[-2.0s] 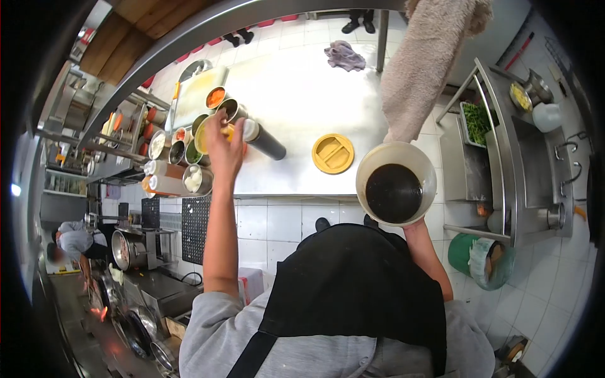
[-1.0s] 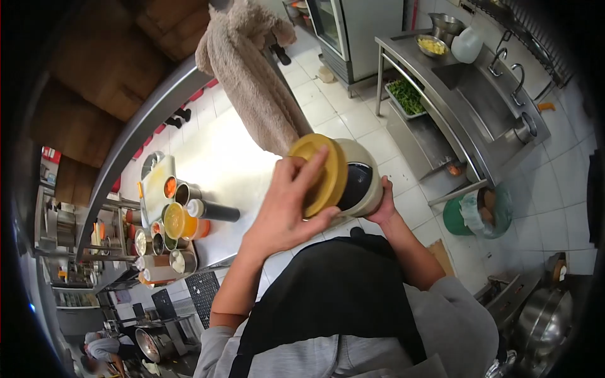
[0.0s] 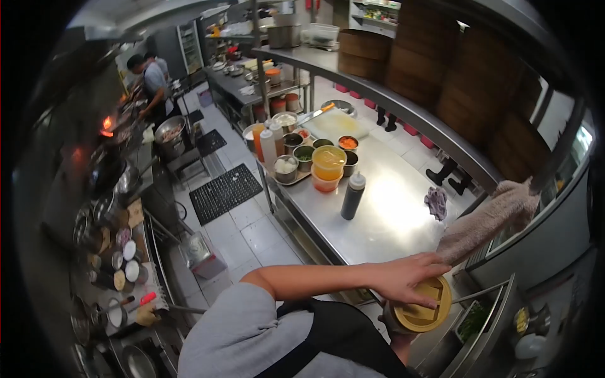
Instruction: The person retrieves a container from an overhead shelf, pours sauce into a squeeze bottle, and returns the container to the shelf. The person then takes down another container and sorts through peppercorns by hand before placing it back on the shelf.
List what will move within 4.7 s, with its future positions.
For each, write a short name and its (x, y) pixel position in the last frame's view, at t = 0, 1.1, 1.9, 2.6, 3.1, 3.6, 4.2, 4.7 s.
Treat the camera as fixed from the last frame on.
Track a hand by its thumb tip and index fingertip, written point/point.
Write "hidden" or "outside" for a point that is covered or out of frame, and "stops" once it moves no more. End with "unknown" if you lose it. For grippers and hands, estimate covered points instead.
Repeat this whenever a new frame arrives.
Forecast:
translucent plastic jar of dark sauce: (402, 321) hidden hidden outside outside (508, 374) (523, 365) (537, 343)
round yellow jar lid: (422, 302) (347, 281) outside (500, 375) (524, 376) hidden hidden hidden
left hand: (432, 304)/(449, 270) (347, 334)/(376, 283) outside outside outside unknown
right hand: (406, 315)/(407, 296) (354, 312)/(365, 288) outside outside outside/(492, 371) unknown

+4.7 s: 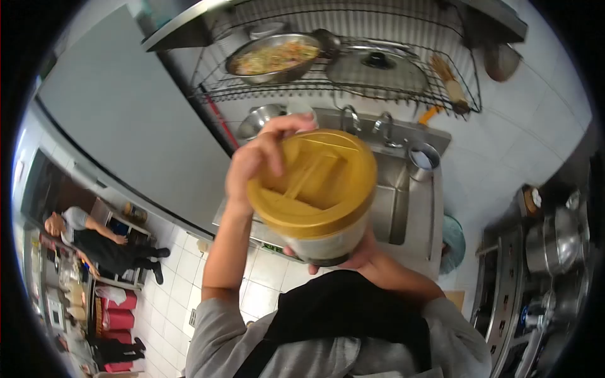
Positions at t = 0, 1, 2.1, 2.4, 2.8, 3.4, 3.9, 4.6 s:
translucent plastic jar of dark sauce: (326, 240) (281, 240) outside hidden outside outside outside outside
round yellow jar lid: (313, 180) (242, 215) hidden hidden outside outside outside outside
left hand: (256, 154)/(286, 169) (211, 228)/(222, 203) unknown
right hand: (361, 196)/(307, 196) (285, 220)/(248, 235) (432, 6)/outside (469, 71)/(379, 45) (442, 258)/(427, 247) (414, 275)/(407, 270) (397, 262)/(392, 258) (391, 242)/(390, 236)

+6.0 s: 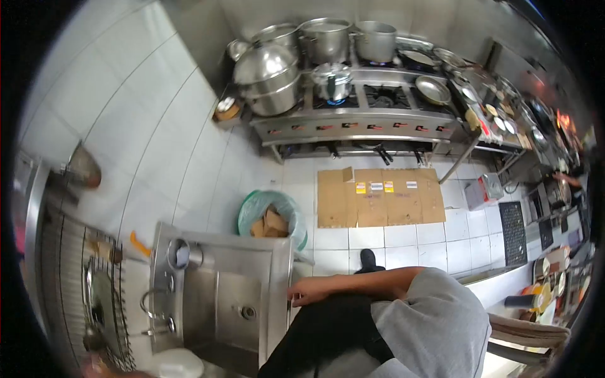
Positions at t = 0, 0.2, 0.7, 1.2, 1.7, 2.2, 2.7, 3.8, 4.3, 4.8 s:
white squeeze bottle nozzle cap: hidden hidden (539, 300) (539, 300) (539, 300) (539, 301) (554, 282) (551, 282) stops

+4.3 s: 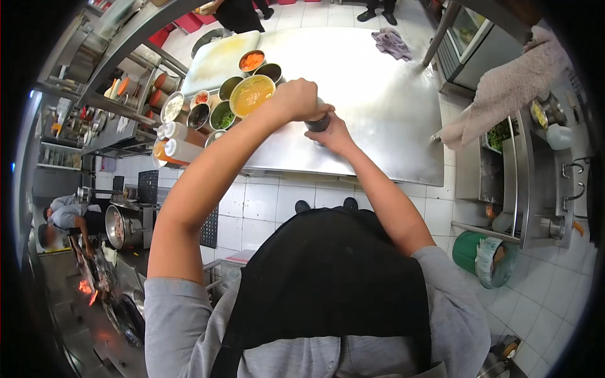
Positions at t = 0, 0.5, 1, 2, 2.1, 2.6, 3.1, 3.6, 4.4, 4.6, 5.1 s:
squeeze bottle of dark sauce: (319, 123) (320, 120) (318, 121) (316, 120) (316, 120) (316, 120) (319, 124) (322, 134) stops
white squeeze bottle nozzle cap: (315, 105) (321, 109) (328, 106) (327, 111) (326, 111) (332, 111) hidden hidden hidden hidden hidden
left hand: (329, 108)/(305, 104) (314, 118)/(315, 99) (322, 115)/(309, 102) (316, 118)/(304, 105) (320, 115)/(298, 109) (317, 124)/(321, 100) (319, 116)/(312, 100) (323, 116)/(327, 97) (317, 114)/(316, 103) (320, 119)/(316, 110) (330, 122)/(320, 89)

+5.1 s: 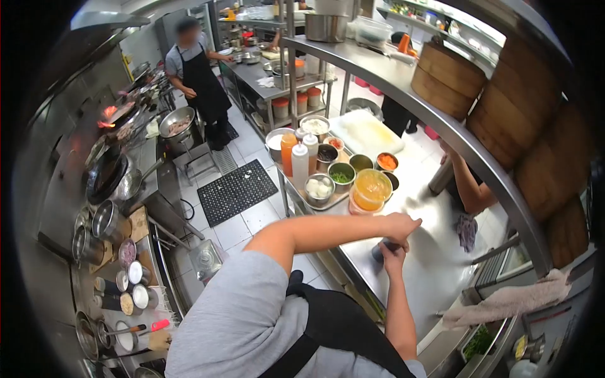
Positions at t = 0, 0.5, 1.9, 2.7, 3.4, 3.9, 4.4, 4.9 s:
squeeze bottle of dark sauce: (384, 249) (389, 258) (388, 257) (384, 256) (383, 256) (378, 255) (380, 259) (373, 197)
white squeeze bottle nozzle cap: hidden (404, 237) (405, 240) (404, 241) (404, 239) (403, 241) (399, 240) (374, 164)
left hand: (402, 248)/(415, 226) (411, 247)/(405, 230) (406, 253)/(409, 237) (404, 256)/(410, 237) (406, 254)/(409, 239) (401, 257)/(408, 240) (394, 257)/(399, 233) (380, 186)/(373, 164)
right hand: (381, 245)/(391, 236) (387, 245)/(394, 236) (383, 250)/(397, 238) (384, 248)/(393, 240) (381, 249)/(393, 238) (379, 250)/(390, 239) (368, 261)/(384, 249) (372, 267)/(387, 256)

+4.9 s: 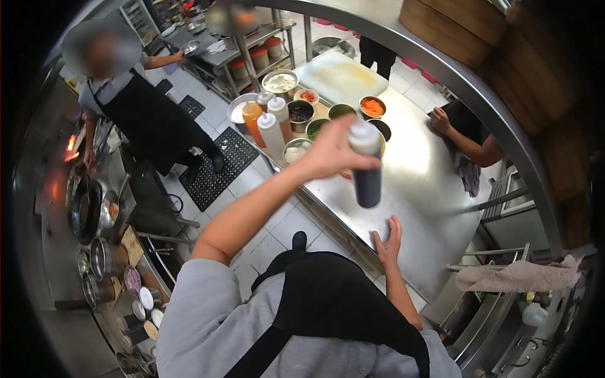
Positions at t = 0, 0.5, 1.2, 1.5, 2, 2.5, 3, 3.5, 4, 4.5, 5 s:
squeeze bottle of dark sauce: (367, 178) (317, 82) (321, 99) (321, 105) (323, 99) stops
white squeeze bottle nozzle cap: (363, 135) (304, 54) (324, 75) (324, 84) (322, 83) (322, 83) hidden hidden hidden hidden hidden
beige towel: (518, 276) (518, 276) (518, 276) (518, 276) (518, 276) (518, 276) (518, 276) (527, 265) (516, 253) (513, 244) (524, 222)
left hand: (374, 164)/(360, 130) (323, 67)/(301, 54) (335, 87)/(319, 71) (335, 95)/(318, 79) (356, 127)/(348, 126) outside outside (511, 281)/(508, 272) (500, 266)/(497, 257) (475, 285)/(470, 284) (489, 286)/(483, 286)
right hand: (375, 234)/(390, 220) (378, 233)/(388, 221) (379, 230)/(387, 220) (379, 230)/(386, 220) (380, 231)/(387, 222) (378, 248)/(387, 237) (377, 311)/(387, 304) (338, 341)/(341, 341) (329, 354)/(328, 354) (351, 370)/(348, 370) outside

